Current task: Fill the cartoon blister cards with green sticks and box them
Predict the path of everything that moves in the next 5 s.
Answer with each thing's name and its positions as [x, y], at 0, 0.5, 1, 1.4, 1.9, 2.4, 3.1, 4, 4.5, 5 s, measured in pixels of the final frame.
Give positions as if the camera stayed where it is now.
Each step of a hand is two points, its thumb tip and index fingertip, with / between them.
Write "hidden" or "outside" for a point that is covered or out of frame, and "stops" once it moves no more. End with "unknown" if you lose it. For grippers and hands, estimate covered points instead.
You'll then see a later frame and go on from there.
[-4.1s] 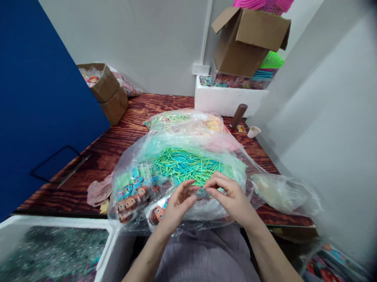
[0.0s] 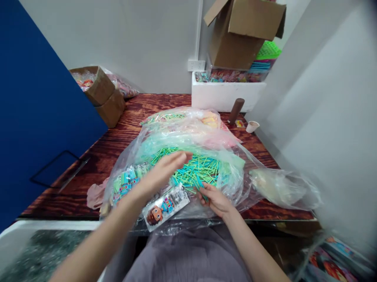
clear cartoon packet: [167, 208] [167, 208] [167, 208] [173, 200] [171, 202] [163, 201] [163, 206] [159, 214] stops
bunch of green and blue sticks: [201, 189] [199, 189] [203, 187] [206, 185] [206, 194] [206, 196] [203, 199] [205, 190] [206, 186] [204, 198]
left hand: [188, 166]/[191, 160] [183, 185]/[185, 178] [172, 195]/[172, 185] [171, 194]/[172, 195] [169, 192]/[173, 188] [160, 187]/[160, 197] [165, 191]/[164, 201] [162, 196]/[163, 201] [164, 198]/[166, 201] [166, 199]/[167, 201]
right hand: [199, 188]/[197, 190] [195, 190]/[196, 191] [210, 185]/[206, 186] [201, 184]/[200, 186] [202, 195]/[199, 196] [202, 197]/[199, 199] [201, 199]/[196, 200] [196, 193]/[191, 191] [201, 183]/[201, 182] [198, 198]/[194, 199]

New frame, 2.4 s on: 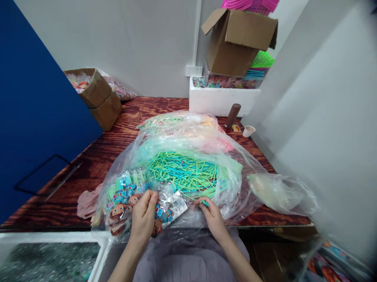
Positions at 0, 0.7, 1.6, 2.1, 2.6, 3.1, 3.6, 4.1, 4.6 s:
clear cartoon packet: [160, 210] [160, 215] [156, 223] [159, 223] [158, 225] [155, 225] [156, 225] [157, 220] [156, 222]
bunch of green and blue sticks: [204, 203] [201, 206] [203, 197] [205, 192] [203, 205] [200, 209] [200, 209] [200, 207] [197, 206]
left hand: [157, 194]/[157, 205] [162, 198]/[161, 208] [159, 204]/[160, 209] [161, 206]/[163, 209] [163, 206]/[164, 209] [160, 207]/[162, 208] [161, 208]/[163, 209] [162, 202]/[164, 203] [162, 204]/[163, 206]
right hand: [200, 203]/[197, 205] [199, 206]/[195, 207] [194, 199]/[189, 197] [200, 189]/[200, 188] [197, 205]/[192, 206] [195, 209]/[189, 207] [194, 209]/[187, 207] [195, 207]/[188, 207] [192, 207]/[186, 206]

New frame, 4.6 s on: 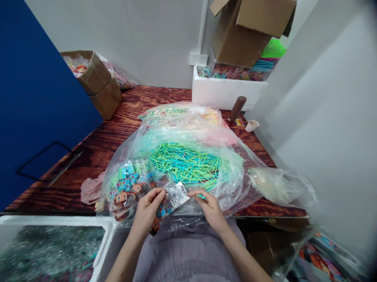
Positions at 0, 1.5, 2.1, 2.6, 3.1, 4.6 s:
clear cartoon packet: [160, 209] [179, 207] [168, 219] [129, 181] hidden hidden
bunch of green and blue sticks: [200, 196] [183, 194] [171, 206] hidden hidden hidden
left hand: [166, 193]/[166, 195] [180, 195]/[184, 196] [170, 194]/[170, 195] [122, 164]/[122, 167] [127, 170]/[119, 162] [135, 183]/[135, 177]
right hand: [195, 196]/[189, 196] [189, 189]/[189, 175] [187, 198]/[183, 192] [210, 178]/[206, 180] [215, 183]/[215, 188] [217, 160]/[211, 158]

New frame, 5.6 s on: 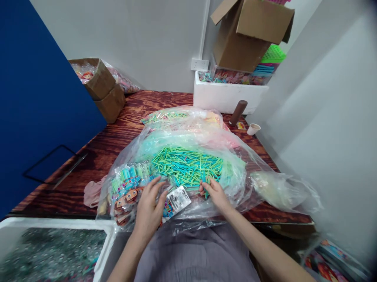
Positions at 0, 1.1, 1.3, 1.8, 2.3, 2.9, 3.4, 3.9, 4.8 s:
bunch of green and blue sticks: [207, 186] [205, 201] [206, 202] [211, 193] hidden hidden [209, 187] [204, 199] [204, 199]
left hand: [166, 192]/[167, 185] [177, 198]/[174, 193] [172, 193]/[172, 196] [171, 193]/[174, 194] [171, 193]/[173, 193] [169, 194]/[172, 195] [170, 195]/[172, 196] [172, 197]/[173, 197] unknown
right hand: [203, 182]/[202, 184] [201, 201]/[198, 204] [201, 201]/[198, 203] [208, 191]/[205, 191] [217, 180]/[211, 178] [213, 179]/[210, 179] [205, 184]/[205, 181] [198, 200]/[195, 202] [198, 200]/[195, 201]

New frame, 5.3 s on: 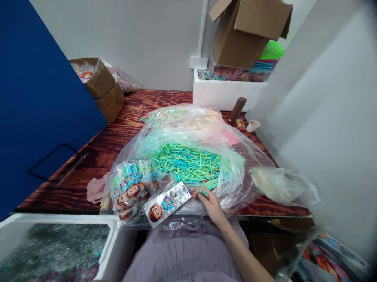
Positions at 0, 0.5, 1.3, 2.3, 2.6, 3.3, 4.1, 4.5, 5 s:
clear cartoon packet: hidden hidden [164, 200] [183, 218] [183, 217] [182, 218] [187, 210] [178, 217] [156, 207]
bunch of green and blue sticks: [204, 193] [208, 189] hidden [205, 175] [200, 180] [201, 180] [194, 192] [182, 201] [155, 194]
right hand: [198, 194]/[196, 196] [205, 188]/[203, 189] [210, 177]/[205, 177] [205, 168]/[202, 170] [196, 174]/[195, 177] [199, 174]/[197, 177] [199, 180]/[195, 176] [185, 189]/[180, 186] [164, 191]/[163, 193]

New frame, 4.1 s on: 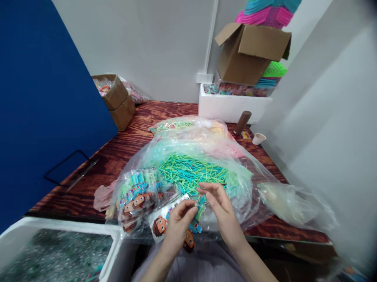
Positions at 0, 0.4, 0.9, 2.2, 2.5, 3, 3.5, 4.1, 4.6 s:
clear cartoon packet: [193, 225] [184, 232] [162, 220] [135, 192] hidden hidden hidden hidden hidden
bunch of green and blue sticks: [201, 206] [189, 215] [162, 206] hidden hidden hidden hidden hidden hidden
left hand: [197, 207]/[197, 207] [189, 207]/[188, 205] [161, 195]/[163, 197] [122, 198]/[119, 191] [122, 194]/[117, 189] [129, 191]/[127, 183] unknown
right hand: [206, 193]/[202, 189] [192, 202]/[187, 199] [170, 202]/[169, 205] [140, 178]/[137, 175] [155, 180]/[158, 174] [152, 178]/[154, 179] [147, 190]/[150, 179] [140, 186]/[147, 179] [132, 192]/[138, 180]

